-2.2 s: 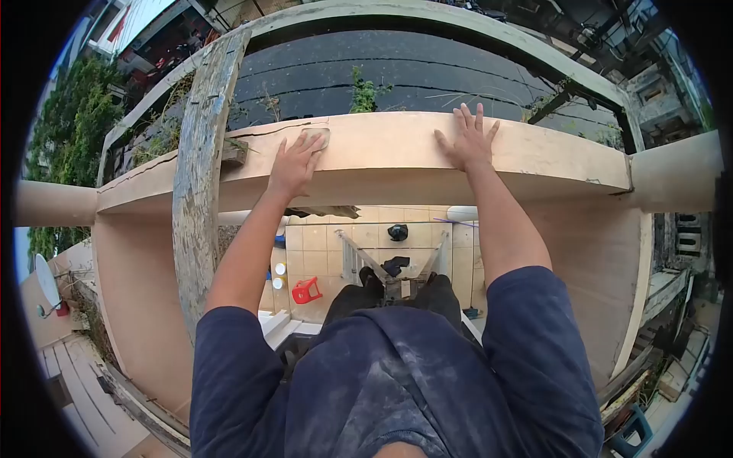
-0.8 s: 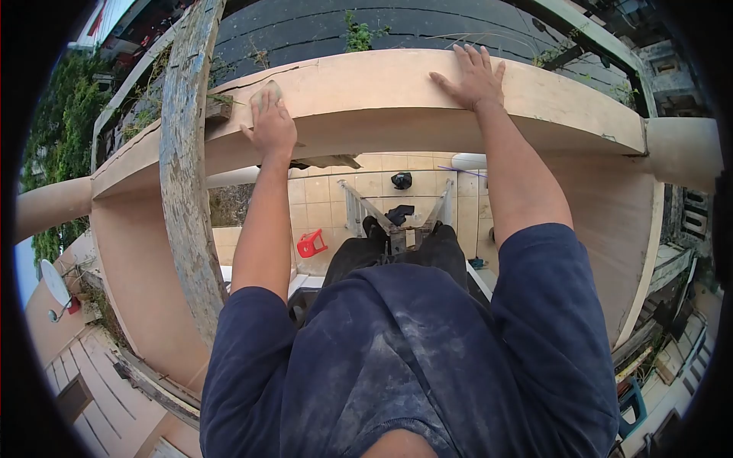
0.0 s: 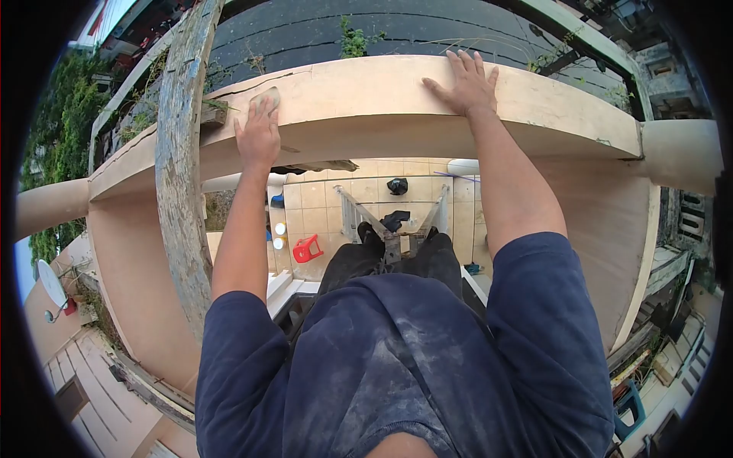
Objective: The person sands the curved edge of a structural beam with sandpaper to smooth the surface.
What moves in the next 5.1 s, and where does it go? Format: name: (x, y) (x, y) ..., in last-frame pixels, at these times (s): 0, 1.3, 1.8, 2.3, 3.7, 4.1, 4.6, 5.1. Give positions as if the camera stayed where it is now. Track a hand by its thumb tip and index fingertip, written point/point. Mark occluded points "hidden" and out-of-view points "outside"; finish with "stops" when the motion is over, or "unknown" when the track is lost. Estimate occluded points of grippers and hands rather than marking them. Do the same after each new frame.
small piece of tan sandpaper: (266, 101) (280, 75) (309, 77) (320, 72) (375, 106) (388, 100) (379, 86) (406, 96)
left hand: (282, 112)/(281, 95) (290, 87)/(285, 76) (312, 91)/(316, 77) (323, 86)/(325, 71) (371, 115)/(371, 96) (387, 113)/(390, 92) (377, 98)/(377, 81) (400, 108)/(401, 88)

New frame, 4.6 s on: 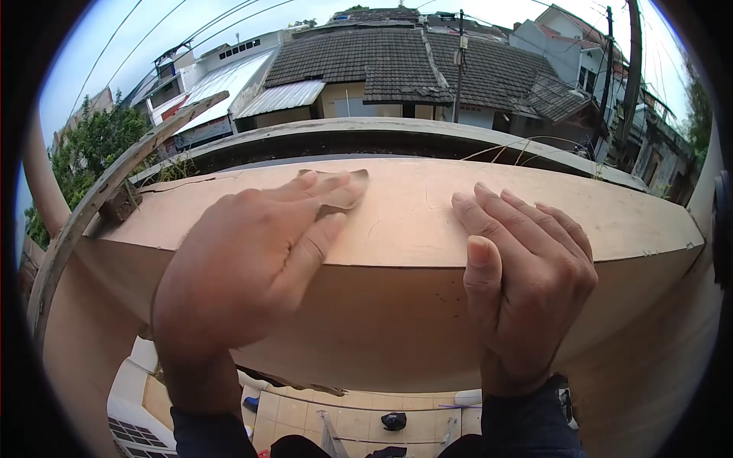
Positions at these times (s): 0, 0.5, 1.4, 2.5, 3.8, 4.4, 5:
small piece of tan sandpaper: (334, 191) (400, 213) (424, 219) (392, 255) (354, 159) (355, 267) (392, 230)
left hand: (320, 213)/(337, 189) (380, 238)/(389, 200) (433, 263)/(437, 222) (396, 332)/(399, 246) (356, 164)/(356, 166) (333, 327)/(347, 254) (386, 289)/(394, 234)
right hand: (479, 228)/(473, 205) (494, 225)/(481, 207) (498, 232)/(480, 208) (499, 233)/(481, 210) (497, 238)/(481, 211) stops

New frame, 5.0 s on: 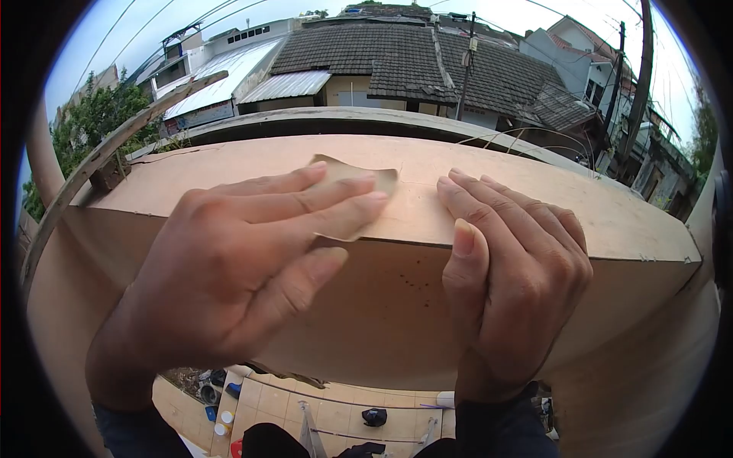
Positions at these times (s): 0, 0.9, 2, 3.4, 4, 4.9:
small piece of tan sandpaper: (349, 196) (520, 116) (570, 218) (564, 236) (590, 237) (546, 199)
left hand: (333, 258)/(357, 204) (494, 99)/(496, 92) (434, 318)/(545, 152) (460, 305)/(552, 189) (483, 328)/(531, 189) (471, 317)/(477, 123)
right hand: (465, 213)/(459, 192) (461, 182)/(605, 91) (578, 245)/(570, 203) (533, 249)/(556, 213) (548, 249)/(577, 220) (474, 269)/(533, 181)

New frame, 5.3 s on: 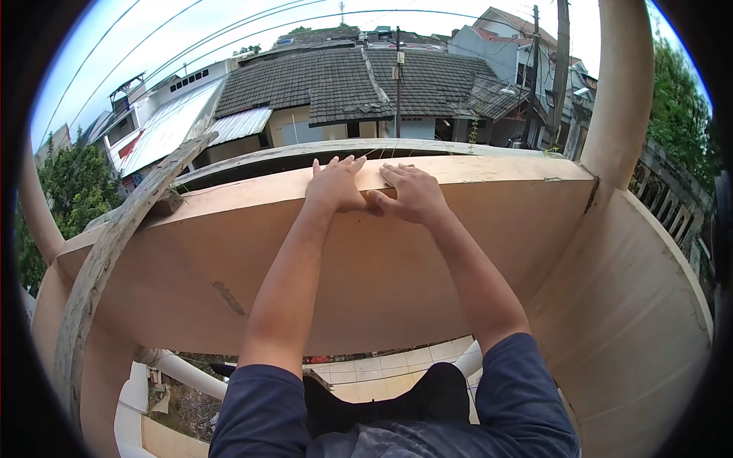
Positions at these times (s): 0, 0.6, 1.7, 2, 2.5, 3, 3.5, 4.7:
small piece of tan sandpaper: (391, 175) hidden hidden hidden hidden (424, 174) (392, 182) (413, 177)
left hand: (377, 218)/(361, 157) (378, 219)/(361, 163) (381, 215)/(356, 157) (378, 205)/(358, 156) (368, 193)/(365, 162) (376, 200)/(341, 162) (359, 186)/(340, 177) (358, 185)/(343, 171)
right hand: (369, 198)/(388, 172) (375, 177)/(394, 169) (377, 178)/(392, 176) (370, 178)/(389, 173) (357, 184)/(370, 177) (402, 191)/(421, 171) (393, 193)/(389, 180) (402, 187)/(402, 170)

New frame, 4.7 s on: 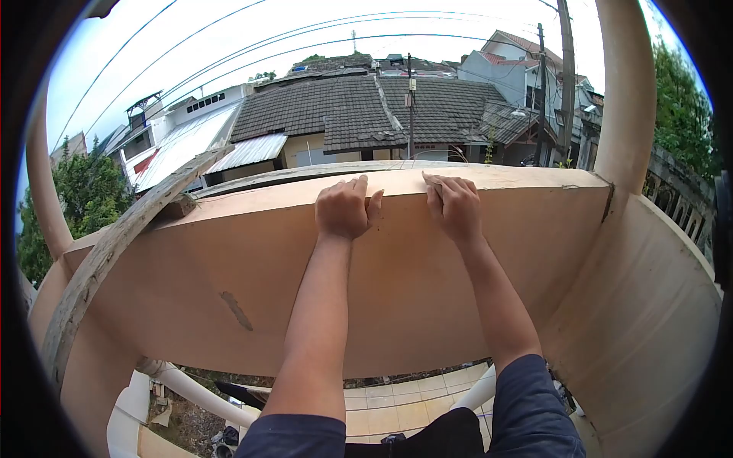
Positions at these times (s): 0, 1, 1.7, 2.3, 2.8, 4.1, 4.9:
small piece of tan sandpaper: (434, 183) (416, 185) (426, 195) (417, 201) (425, 192) (409, 174) hidden
right hand: (422, 193)/(422, 176) (412, 188)/(410, 185) (424, 204)/(415, 187) (414, 203)/(416, 188) (415, 201)/(423, 190) (380, 188)/(405, 176) (398, 196)/(423, 174)

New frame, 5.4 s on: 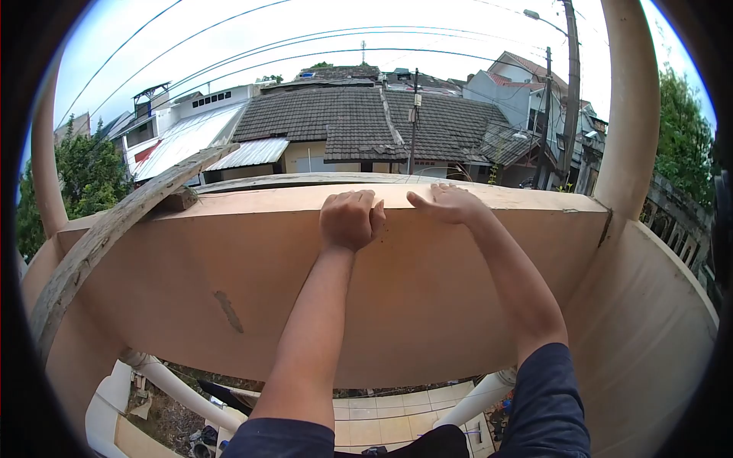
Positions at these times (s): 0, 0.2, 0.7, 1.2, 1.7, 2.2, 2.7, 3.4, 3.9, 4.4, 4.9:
small piece of tan sandpaper: hidden hidden hidden (435, 202) (429, 199) (422, 197) (409, 203) (408, 203) (428, 202) (428, 205) (446, 198)
right hand: (408, 197)/(440, 187) (399, 218)/(422, 189) (413, 196)/(440, 201) (419, 217)/(436, 194) (432, 188)/(448, 188) (397, 208)/(427, 189) (398, 214)/(410, 192) (415, 204)/(403, 197) (420, 214)/(420, 198) (413, 220)/(426, 196) (436, 204)/(448, 192)

